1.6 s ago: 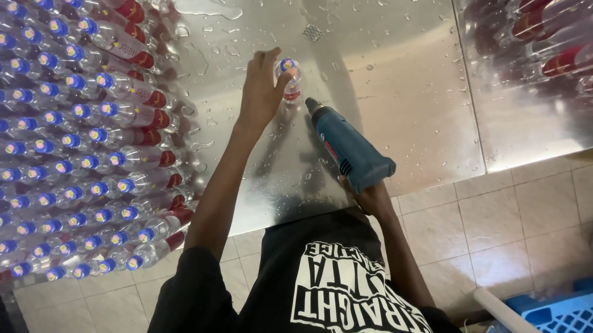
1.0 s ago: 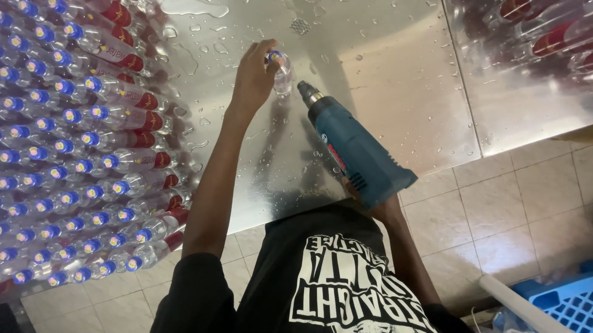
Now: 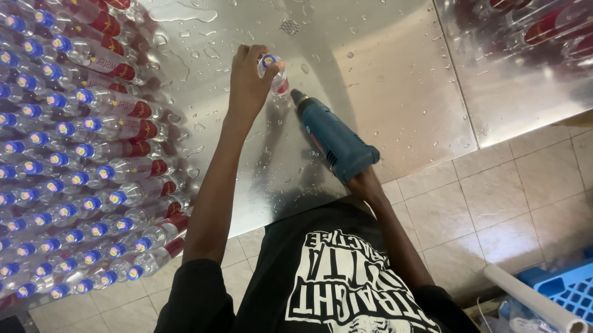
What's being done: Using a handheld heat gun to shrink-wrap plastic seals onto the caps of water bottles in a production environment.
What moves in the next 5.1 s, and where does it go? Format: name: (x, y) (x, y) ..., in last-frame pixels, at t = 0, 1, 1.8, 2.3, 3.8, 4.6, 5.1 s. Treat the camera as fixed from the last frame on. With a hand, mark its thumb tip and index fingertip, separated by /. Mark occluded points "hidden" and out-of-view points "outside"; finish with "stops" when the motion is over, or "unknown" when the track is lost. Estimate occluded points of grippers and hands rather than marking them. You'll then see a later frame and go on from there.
blue Bosch heat gun: (335, 137) (344, 146) (328, 151) (380, 156) hidden (427, 188) (371, 162)
blue-capped water bottle with red label: hidden hidden hidden hidden hidden outside (243, 65)
left hand: (276, 64)/(269, 52) (269, 71)/(278, 51) (275, 71)/(270, 49) (301, 97)/(293, 80) (436, 29)/outside outside (226, 47)/(233, 35)
right hand: (344, 167)/(355, 163) (347, 176)/(355, 175) (340, 177)/(347, 179) (385, 180)/(390, 186) unknown

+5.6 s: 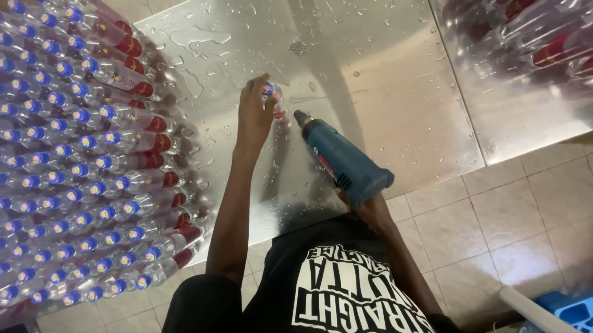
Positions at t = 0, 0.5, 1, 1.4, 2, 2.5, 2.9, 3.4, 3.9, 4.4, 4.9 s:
blue Bosch heat gun: (345, 159) (344, 166) (332, 166) (341, 167) (343, 168) (331, 171) (326, 164) (325, 167) (438, 181) (545, 230) (520, 205)
blue-capped water bottle with red label: (275, 101) (275, 102) (275, 104) (273, 103) (273, 104) (274, 103) (270, 101) (267, 101) (318, 96) (502, 54) hidden
left hand: (275, 93)/(268, 79) (271, 91)/(268, 83) (273, 91)/(267, 85) (276, 90)/(270, 83) (267, 98)/(278, 83) (275, 96)/(272, 82) (277, 93)/(259, 81) (268, 106)/(256, 78) (341, 111)/(328, 91) (502, 64)/(486, 35) (410, 76)/(389, 47)
right hand: (335, 193)/(346, 208) (339, 203)/(348, 217) (331, 196)/(340, 210) (337, 202)/(346, 216) (338, 203)/(347, 215) (333, 200)/(342, 210) (331, 193)/(341, 203) (336, 193)/(346, 202) (419, 206)/(425, 217) (505, 237)/(507, 242) (479, 223)/(488, 230)

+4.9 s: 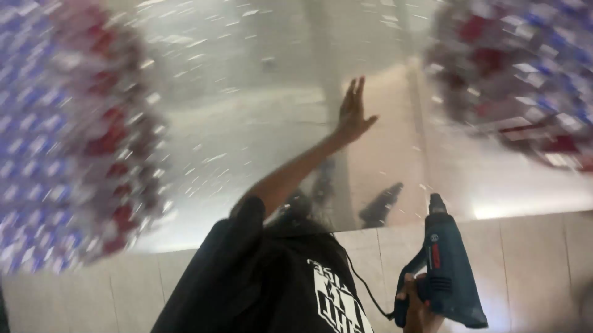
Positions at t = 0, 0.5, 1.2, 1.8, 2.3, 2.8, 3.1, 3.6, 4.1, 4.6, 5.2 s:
blue Bosch heat gun: (448, 268) (366, 229) (289, 216) (259, 198) (278, 207) (265, 201) (273, 199) (268, 200) (259, 198) (279, 205) (461, 278)
blue-capped water bottle with red label: hidden hidden (201, 102) (212, 121) (218, 124) (223, 122) (215, 122) (221, 125) (216, 126) (222, 127) (388, 135)
right hand: (407, 277)/(414, 285) (330, 253)/(353, 244) (263, 244)/(276, 248) (241, 227)/(262, 234) (255, 236)/(274, 242) (254, 226)/(272, 232) (261, 229)/(277, 234) (260, 224)/(276, 229) (260, 219)/(275, 223) (283, 225)/(296, 228) (418, 282)/(418, 288)

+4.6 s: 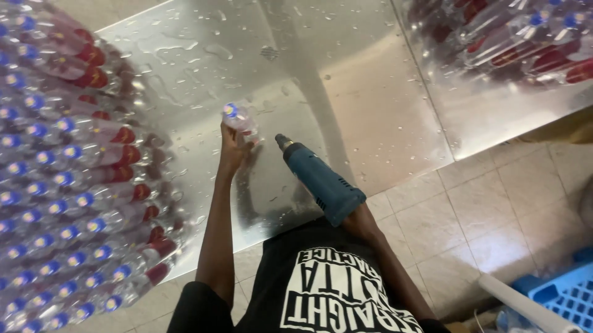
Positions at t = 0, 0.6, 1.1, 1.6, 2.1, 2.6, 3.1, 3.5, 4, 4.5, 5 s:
blue Bosch heat gun: (322, 180) (508, 201) (514, 220) (465, 204) (415, 188) (338, 183) (324, 175) (305, 173) (316, 172) stops
blue-capped water bottle with red label: (240, 122) (396, 93) (501, 65) hidden hidden hidden hidden hidden hidden hidden hidden
blue-capped water bottle with red label: hidden hidden hidden hidden (118, 122) (184, 113) (244, 116) (239, 119) (240, 117) stops
left hand: (259, 138)/(231, 118) (401, 110)/(398, 82) (510, 75)/(455, 55) (354, 71)/(339, 36) (80, 105)/(73, 92) (171, 104)/(170, 97) (241, 109)/(242, 96) (237, 107)/(227, 100) (240, 105)/(233, 98) (237, 108)/(240, 92) (241, 110)/(242, 98)
right hand: (333, 198)/(345, 199) (470, 216)/(470, 223) (479, 232)/(482, 236) unknown

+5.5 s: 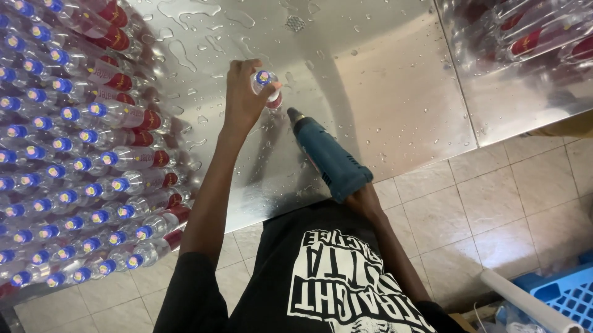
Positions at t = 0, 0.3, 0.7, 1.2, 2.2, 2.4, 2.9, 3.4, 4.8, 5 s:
blue Bosch heat gun: (331, 157) (328, 155) (335, 154) (329, 150) (430, 166) (427, 159) (478, 155) (588, 194) (413, 157) (381, 159)
blue-capped water bottle with red label: (269, 89) (267, 88) (267, 86) (264, 89) (367, 65) (372, 64) (387, 65) (503, 56) hidden hidden
left hand: (274, 83)/(263, 65) (262, 79)/(265, 65) (270, 79)/(254, 68) (276, 113)/(259, 95) (356, 78)/(344, 56) (392, 91)/(354, 56) (403, 83)/(390, 57) (497, 70)/(490, 27) (115, 115)/(104, 98) (109, 114)/(108, 97)
right hand: (334, 193)/(341, 176) (333, 192)/(338, 173) (336, 194)/(339, 174) (346, 185)/(347, 164) (456, 195)/(462, 187) (465, 196)/(470, 191) (495, 178)/(498, 182) (540, 198)/(546, 205) (390, 188)/(398, 185) (365, 192)/(373, 196)

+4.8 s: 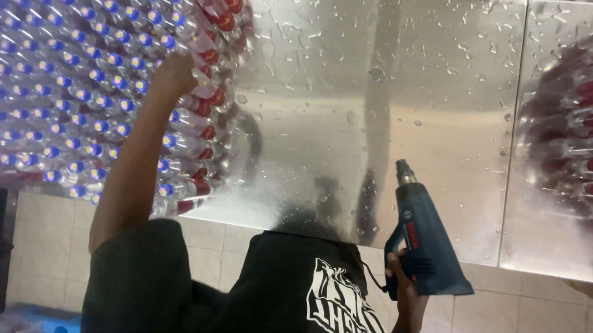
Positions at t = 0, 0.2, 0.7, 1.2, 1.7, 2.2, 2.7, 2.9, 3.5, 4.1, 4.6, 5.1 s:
blue Bosch heat gun: (426, 236) (395, 223) (358, 210) (361, 195) (363, 205) (354, 193) (352, 190) (353, 194) (354, 196) (352, 194) (351, 191) (361, 188)
blue-capped water bottle with red label: (206, 88) (205, 83) (305, 111) (323, 118) (323, 113) (324, 112) (324, 110) stops
left hand: (189, 76)/(188, 60) (185, 74)/(191, 60) (297, 107)/(304, 99) (319, 109)/(332, 101) (313, 102)/(329, 96) (322, 98)/(327, 96) (330, 100)/(326, 95) (329, 100)/(326, 93) (332, 103)/(328, 90) (330, 104)/(323, 89) (325, 103)/(324, 81) (329, 121)/(319, 83)
right hand: (391, 253)/(400, 255) (366, 245)/(372, 253) (358, 238)/(361, 250) (361, 225)/(364, 237) (362, 233)/(366, 245) (357, 217)/(361, 229) (355, 215)/(359, 228) (354, 220)/(358, 232) (349, 220)/(353, 232) (349, 219)/(354, 230) (355, 215)/(360, 227) (373, 216)/(378, 227)

